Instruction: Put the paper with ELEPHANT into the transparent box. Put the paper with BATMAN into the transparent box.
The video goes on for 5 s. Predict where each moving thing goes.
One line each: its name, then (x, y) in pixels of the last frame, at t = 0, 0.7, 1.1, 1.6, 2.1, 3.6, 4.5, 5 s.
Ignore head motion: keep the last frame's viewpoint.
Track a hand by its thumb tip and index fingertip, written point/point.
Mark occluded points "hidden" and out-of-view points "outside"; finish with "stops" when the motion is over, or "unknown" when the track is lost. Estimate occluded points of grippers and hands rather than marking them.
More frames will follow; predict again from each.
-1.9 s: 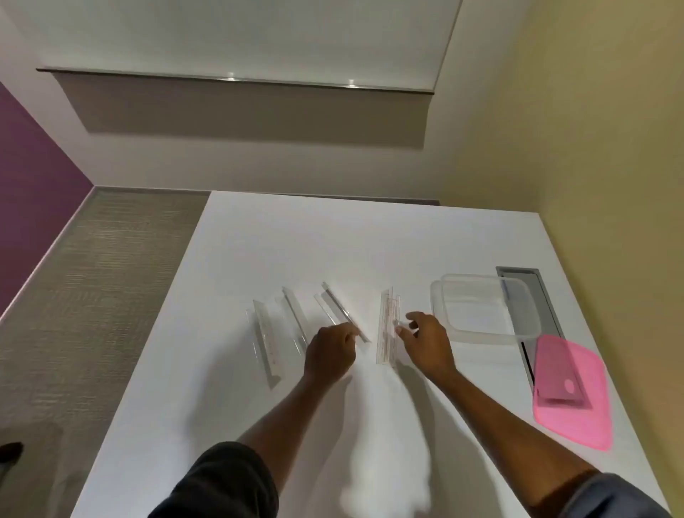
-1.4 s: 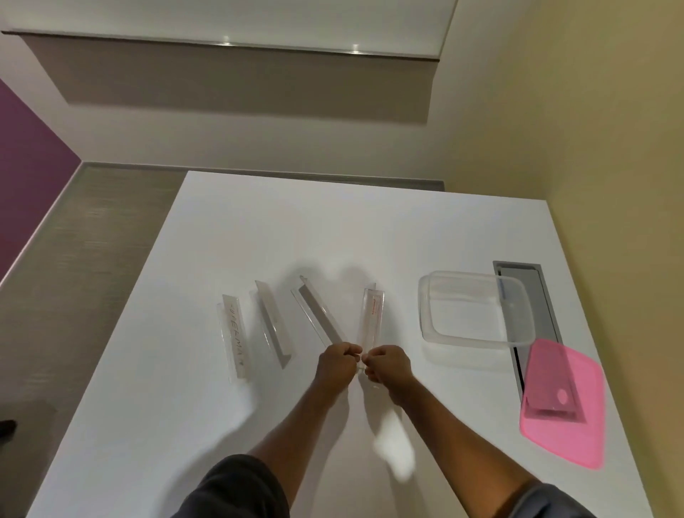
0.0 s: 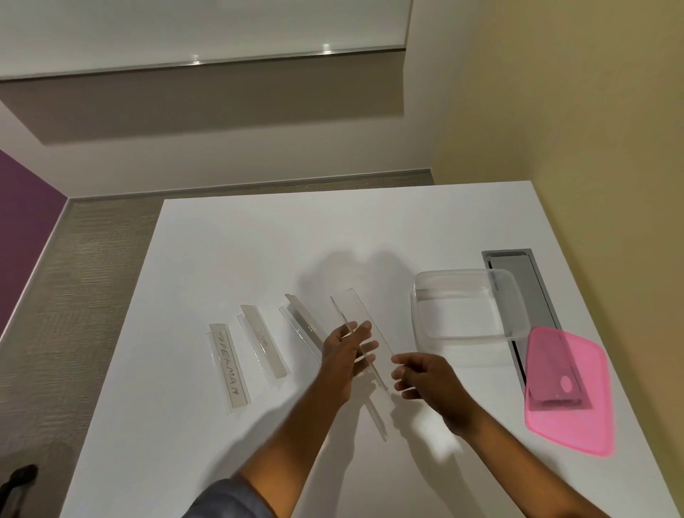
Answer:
clear name card reading ELEPHANT: (362, 335) (388, 340) (413, 338) (446, 319) (473, 307) (460, 300) stops
left hand: (370, 326)/(361, 327) (362, 324)/(373, 326) (389, 323)/(395, 325) (433, 315)/(412, 312) (449, 314)/(450, 283) (435, 303)/(438, 297) (356, 322)/(355, 313) (330, 343)/(329, 351)
right hand: (398, 368)/(395, 358) (413, 360)/(410, 344) (426, 378)/(425, 343) (480, 357)/(467, 320) (511, 326)/(489, 298) (484, 308)/(476, 297) (397, 327)/(394, 312) (343, 356)/(342, 341)

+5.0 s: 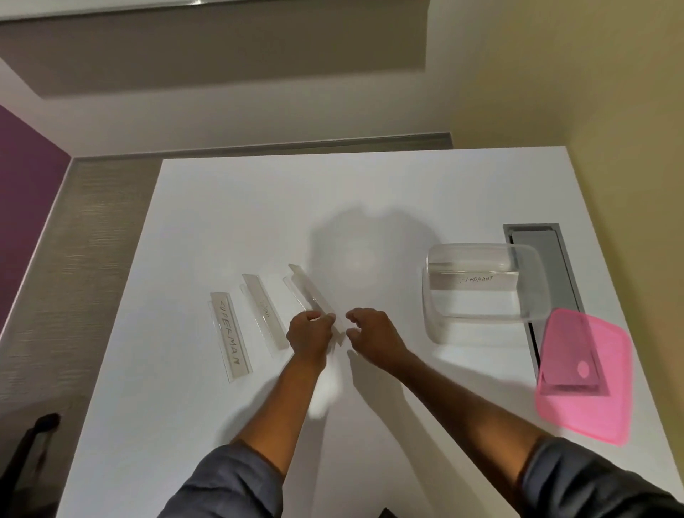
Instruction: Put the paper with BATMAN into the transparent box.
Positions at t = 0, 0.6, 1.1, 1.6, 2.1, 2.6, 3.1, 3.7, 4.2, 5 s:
clear name card reading BATMAN: (313, 298) (311, 296) (317, 294) (338, 306) (376, 297) (415, 297) (459, 306) (487, 287) (480, 297) (479, 307)
left hand: (335, 317)/(333, 325) (327, 325)/(331, 329) (331, 324)/(331, 320) (314, 306)/(315, 306) (352, 304)/(352, 304) (393, 304)/(362, 266) (423, 317)/(434, 284) (461, 299)/(465, 268) (447, 296)/(455, 283) (447, 307)/(450, 291)
right hand: (348, 330)/(348, 315) (329, 332)/(337, 322) (335, 337)/(346, 310) (367, 344)/(372, 306) (404, 340)/(405, 294) (454, 334)/(450, 293) (493, 334)/(484, 292) (526, 306)/(518, 272) (517, 317)/(503, 282) (519, 311)/(504, 290)

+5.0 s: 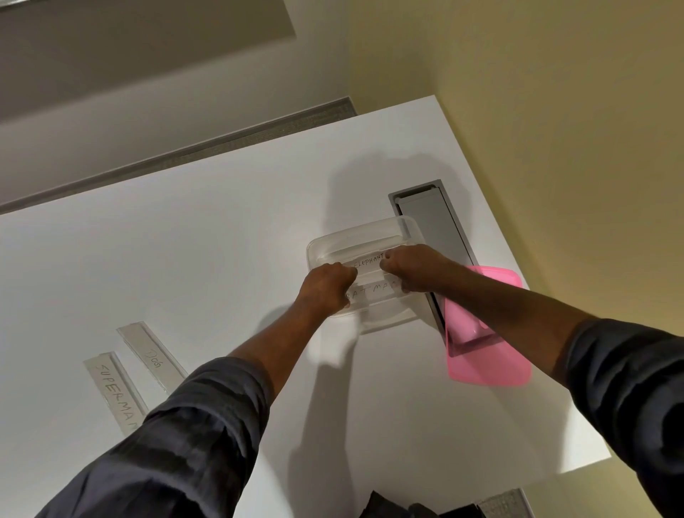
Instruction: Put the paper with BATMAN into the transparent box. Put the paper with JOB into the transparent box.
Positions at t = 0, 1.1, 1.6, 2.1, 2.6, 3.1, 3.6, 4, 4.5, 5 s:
clear name card reading JOB: (154, 359) (154, 359) (154, 359) (151, 361) (150, 363) (149, 360) (175, 374) (214, 380) (257, 372) (294, 343)
left hand: (342, 300)/(343, 282) (293, 282)/(294, 276) (173, 361)/(166, 353) (164, 386)/(159, 384) (154, 398)/(157, 392) (154, 399)/(153, 387) (165, 389)/(167, 383) (181, 391)/(161, 352) (214, 412)/(221, 377) (258, 379)/(258, 348)
right hand: (411, 284)/(394, 266) (335, 286)/(338, 276) (214, 360)/(220, 353) (180, 396)/(185, 395) (169, 397)/(179, 383) (154, 391)/(170, 388) (194, 398)/(198, 385) (245, 398)/(242, 382) (290, 373)/(277, 358) (333, 353)/(317, 317)

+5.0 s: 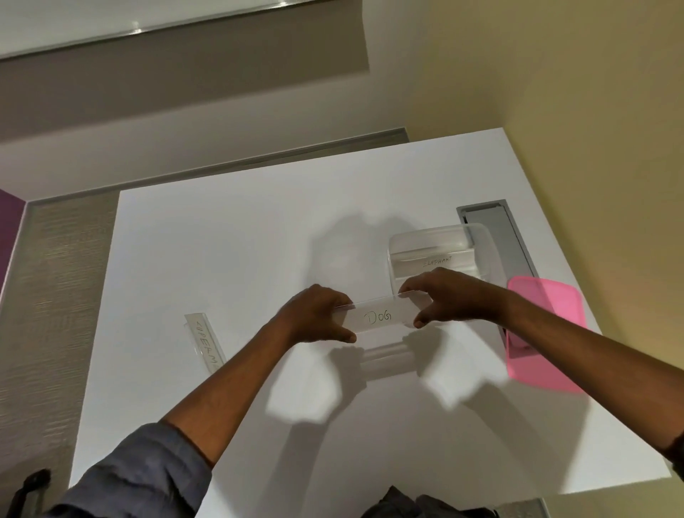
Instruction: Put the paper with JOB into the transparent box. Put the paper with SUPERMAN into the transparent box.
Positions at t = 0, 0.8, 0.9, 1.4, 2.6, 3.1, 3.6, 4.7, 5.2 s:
clear name card reading JOB: (382, 315) (442, 258) (442, 255) (439, 258) (435, 264) stops
clear name card reading SUPERMAN: (205, 344) (205, 344) (205, 344) (205, 344) (205, 344) (205, 344) (205, 344) (211, 348) (220, 336)
left hand: (355, 338)/(350, 316) (409, 267)/(414, 247) (411, 263)/(415, 245) (404, 262)/(406, 254) (412, 252)/(412, 244) (318, 309)/(320, 305) (223, 362)/(214, 356) (212, 377)/(211, 372) (230, 370)/(232, 362)
right hand: (420, 325)/(404, 295) (478, 265)/(466, 239) (478, 261)/(467, 239) (477, 258)/(467, 247) (439, 260)/(440, 242) (337, 306)/(340, 298) (253, 369)/(258, 363) (221, 374)/(232, 360) (223, 373)/(235, 358)

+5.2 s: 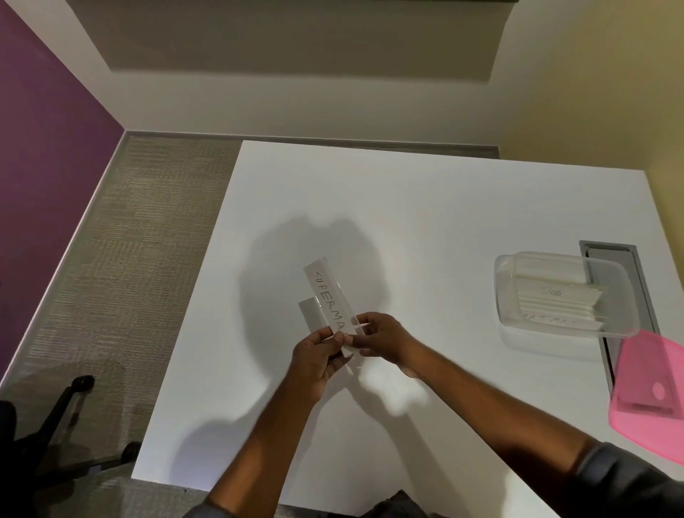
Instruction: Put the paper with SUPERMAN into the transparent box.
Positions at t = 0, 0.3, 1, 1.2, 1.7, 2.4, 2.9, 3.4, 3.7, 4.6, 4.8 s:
clear name card reading SUPERMAN: (332, 302) (357, 323) (442, 320) (464, 318) (515, 318) (576, 322) (572, 302) (559, 309) (555, 314) (545, 318) (545, 318)
left hand: (343, 338)/(343, 330) (355, 327)/(355, 331) (418, 314)/(419, 319) (440, 313)/(441, 317) (493, 314)/(459, 289) (538, 326)/(552, 293) (538, 306)/(550, 281) (528, 302)/(536, 294) (526, 305)/(533, 298) (576, 298)/(572, 291) (620, 318)/(620, 321)
right hand: (344, 339)/(349, 327) (386, 346)/(386, 335) (488, 356)/(484, 323) (511, 353)/(509, 323) (567, 349)/(565, 324) (635, 345)/(625, 312) (618, 319)/(612, 289) (603, 324)/(595, 299) (596, 322)/(589, 305) (612, 314)/(609, 298) (665, 323)/(663, 313)

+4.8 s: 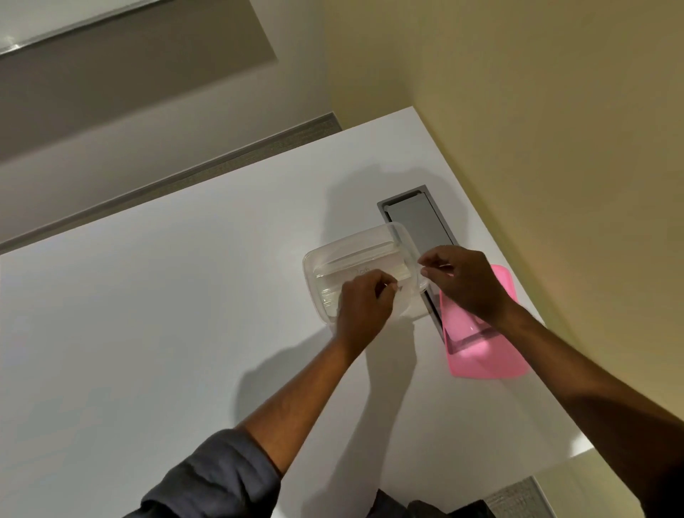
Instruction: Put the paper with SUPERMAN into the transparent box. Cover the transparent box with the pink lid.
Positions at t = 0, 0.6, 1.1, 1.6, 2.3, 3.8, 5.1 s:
pink plastic lid: (481, 329) (485, 321) (490, 323) (489, 304) (454, 297) (364, 273) (365, 272)
left hand: (392, 289)/(395, 291) (448, 343)/(453, 340) (465, 343)/(457, 333) (497, 371)/(481, 323) (410, 313)/(412, 283) (303, 291)/(300, 275) (303, 261)/(304, 259)
right hand: (430, 273)/(428, 263) (506, 326)/(519, 310) (525, 319)/(530, 305) (520, 285)/(523, 274) (485, 271)/(504, 252) (425, 254)/(418, 253) (426, 257)/(425, 268)

